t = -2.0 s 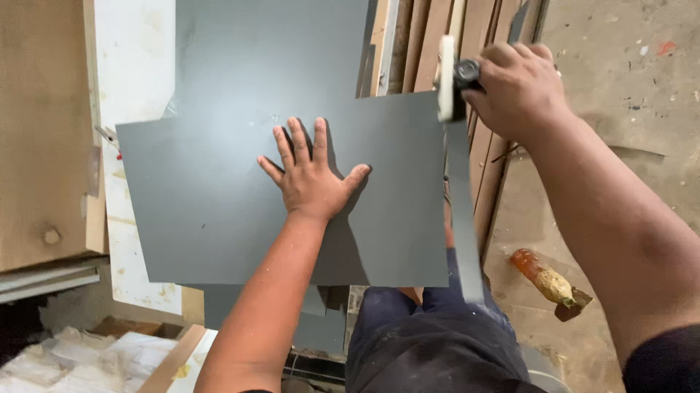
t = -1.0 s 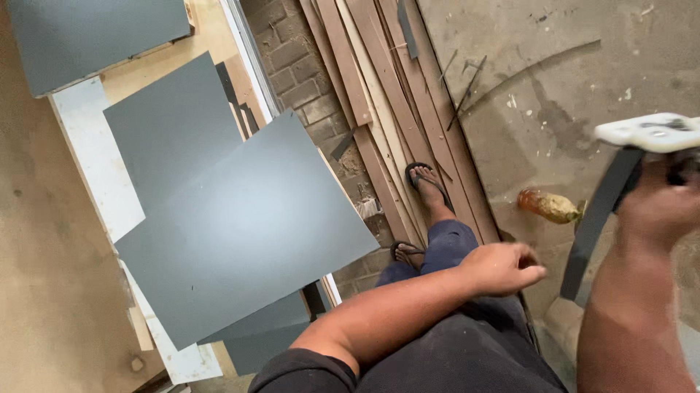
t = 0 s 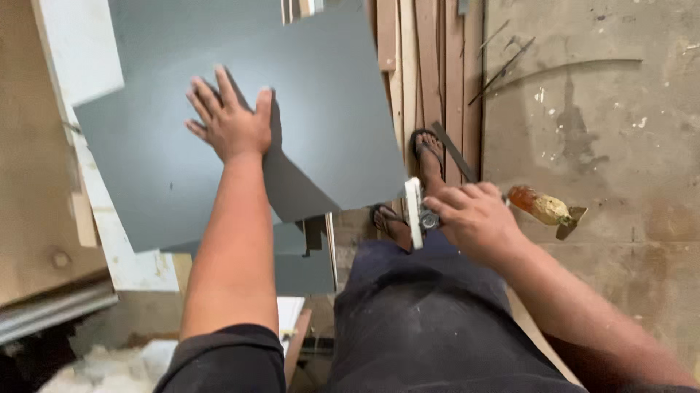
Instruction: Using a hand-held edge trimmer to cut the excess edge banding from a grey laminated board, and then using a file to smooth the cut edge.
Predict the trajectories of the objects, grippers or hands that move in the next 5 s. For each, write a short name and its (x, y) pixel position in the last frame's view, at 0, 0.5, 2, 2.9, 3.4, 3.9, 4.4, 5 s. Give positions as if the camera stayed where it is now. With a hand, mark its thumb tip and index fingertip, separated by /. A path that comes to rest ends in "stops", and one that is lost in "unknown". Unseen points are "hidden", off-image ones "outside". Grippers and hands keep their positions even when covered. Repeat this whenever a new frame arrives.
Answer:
edge trimmer with white guide plates: (421, 215) (418, 203) (503, 172) (416, 222) (414, 208) (439, 212) (411, 237) (400, 225)
grey laminated board: (241, 133) (235, 131) (237, 141) (246, 126) (269, 71) (261, 62) (287, 99) (293, 102)
left hand: (268, 99)/(220, 77) (273, 99)/(221, 74) (210, 196)/(173, 214) (190, 119)/(152, 138) (237, 68)/(187, 51) (231, 56)/(180, 45) (252, 46)/(197, 32) (252, 49)/(200, 37)
right hand: (443, 230)/(429, 208) (441, 211)/(423, 191) (510, 163)/(489, 162) (430, 227)/(420, 228) (429, 217)/(422, 210) (455, 227)/(444, 212) (436, 248)/(416, 229) (424, 231)/(402, 209)

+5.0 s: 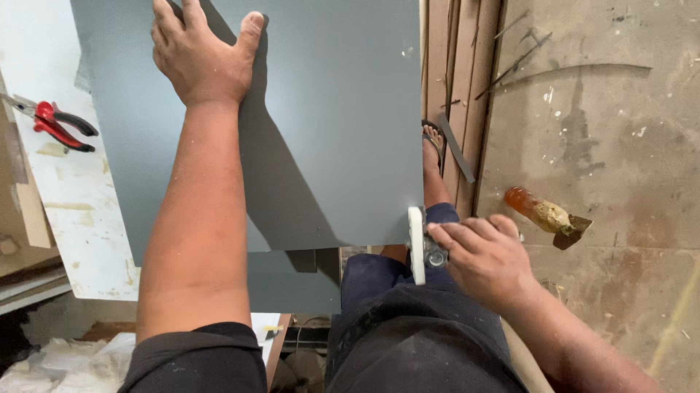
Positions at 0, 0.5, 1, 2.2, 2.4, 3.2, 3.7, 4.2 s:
edge trimmer with white guide plates: (424, 248) (427, 122) (422, 86) outside outside outside (544, 191) (553, 190)
grey laminated board: (306, 93) (319, 92) (301, 57) (313, 39) (316, 32) (288, 51) (279, 61) (285, 59)
left hand: (256, 19)/outside (262, 23)/outside outside outside outside outside (396, 6)/(398, 18) outside/(389, 13)
right hand: (451, 255)/(428, 229) (438, 142)/(432, 103) (435, 98)/(431, 63) outside outside outside (549, 197)/(552, 210) (557, 200)/(558, 215)

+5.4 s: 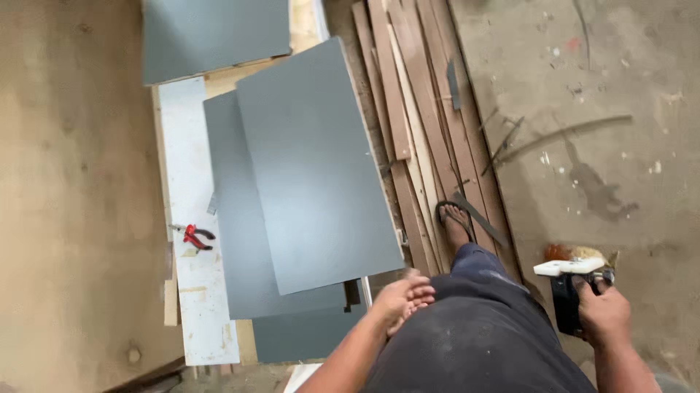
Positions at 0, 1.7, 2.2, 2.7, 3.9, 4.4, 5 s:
edge trimmer with white guide plates: (572, 279) hidden hidden (572, 60) (455, 211) (477, 240) (440, 267)
grey laminated board: (315, 175) (211, 48) outside (230, 2) stops
grey laminated board: (238, 213) (238, 213) (238, 213) (238, 213) (292, 240) (298, 208) (298, 205)
left hand: (413, 271)/(427, 284) (244, 33)/(257, 43) outside (346, 178)/(316, 166) (348, 325)/(356, 338) (391, 257)/(404, 260) (331, 187)/(301, 177)

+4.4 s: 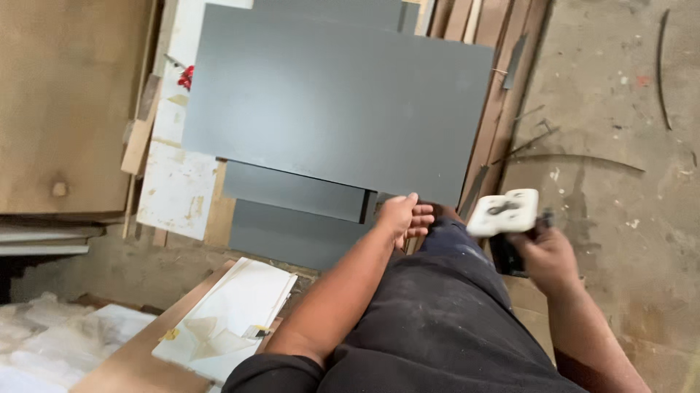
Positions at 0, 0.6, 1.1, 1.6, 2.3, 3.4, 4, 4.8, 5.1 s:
edge trimmer with white guide plates: (507, 219) (458, 229) (461, 229) (468, 209) (485, 142) (494, 43) (551, 60) (552, 258) (555, 256)
grey laminated board: (337, 104) (341, 99) (340, 92) (341, 89) (352, 78) (377, 70) (393, 73) (458, 89) (458, 89)
left hand: (414, 200)/(421, 209) (390, 98)/(361, 69) (391, 98)/(360, 67) (391, 98)/(357, 64) (394, 110)/(362, 67) (386, 114)/(357, 69) (384, 113)/(353, 70) (468, 69)/(465, 80) (504, 179)/(503, 153)
right hand: (513, 244)/(513, 228) (473, 248)/(467, 223) (479, 246)/(470, 222) (488, 224)/(475, 202) (493, 149)/(493, 130) (502, 56)/(507, 30) (547, 81)/(560, 65) (548, 272)/(550, 275) (550, 265)/(548, 271)

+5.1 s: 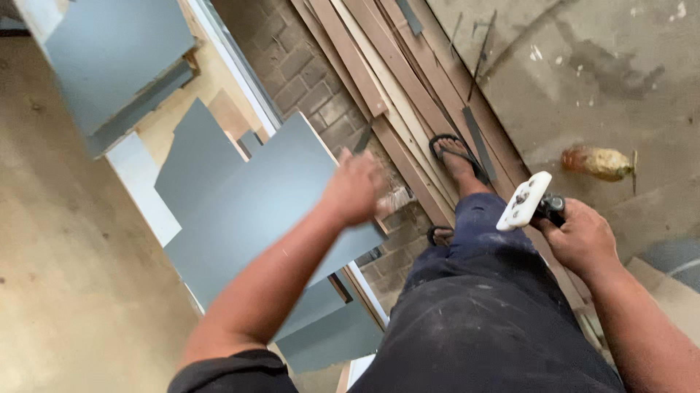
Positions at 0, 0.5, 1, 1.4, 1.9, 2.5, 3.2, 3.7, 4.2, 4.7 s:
edge trimmer with white guide plates: (532, 204) (532, 203) (407, 150) (350, 111) (360, 129) (381, 214) (471, 235) (531, 228) (522, 222) (515, 236)
grey laminated board: (268, 224) (256, 263) (266, 250) (264, 243) (257, 242) (260, 241) (269, 233) (269, 233) (269, 233) (270, 249)
left hand: (395, 213)/(385, 183) (395, 301)/(400, 291) (346, 255)/(307, 248) (307, 263)/(271, 262) (305, 261)/(269, 262) (305, 261)/(268, 262) (375, 209)/(350, 209) (364, 160)/(351, 171) (377, 207)/(363, 213) (383, 232)/(357, 200)
right hand: (529, 222)/(540, 220) (540, 225)/(544, 215) (424, 166)/(430, 147) (371, 122)/(363, 101) (379, 146)/(369, 126) (396, 225)/(387, 207) (488, 259)/(484, 235) (536, 252)/(544, 240) (527, 245)/(532, 231) (523, 257)/(529, 242)

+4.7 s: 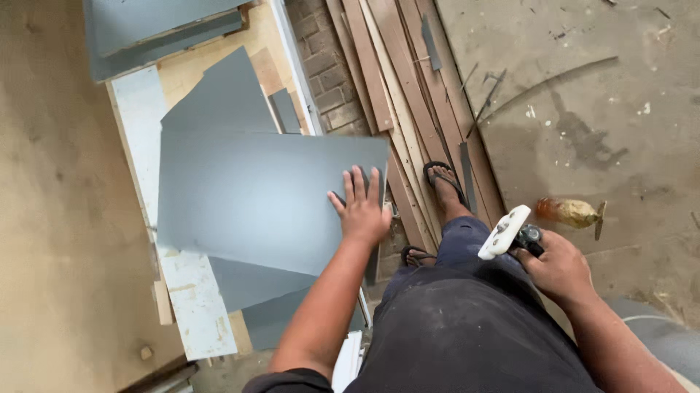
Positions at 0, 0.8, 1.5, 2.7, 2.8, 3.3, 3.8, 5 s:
edge trimmer with white guide plates: (511, 235) (511, 243) (423, 276) (410, 262) (408, 260) (430, 251) (521, 265) (527, 288)
grey laminated board: (271, 205) (271, 185) (315, 185) (305, 189) (305, 192) (298, 175) (297, 147) (262, 150)
left hand: (390, 211)/(375, 174) (286, 238)/(253, 245) (294, 201)/(257, 202) (300, 207)/(259, 200) (300, 207)/(259, 201) (291, 202)/(252, 200) (424, 272)/(410, 228) (320, 275)/(313, 258)
right hand: (516, 253)/(521, 244) (523, 244)/(504, 232) (447, 286)/(429, 268) (431, 268)/(411, 252) (428, 265)/(408, 250) (450, 264)/(439, 246) (528, 267)/(517, 262) (544, 312)/(517, 280)

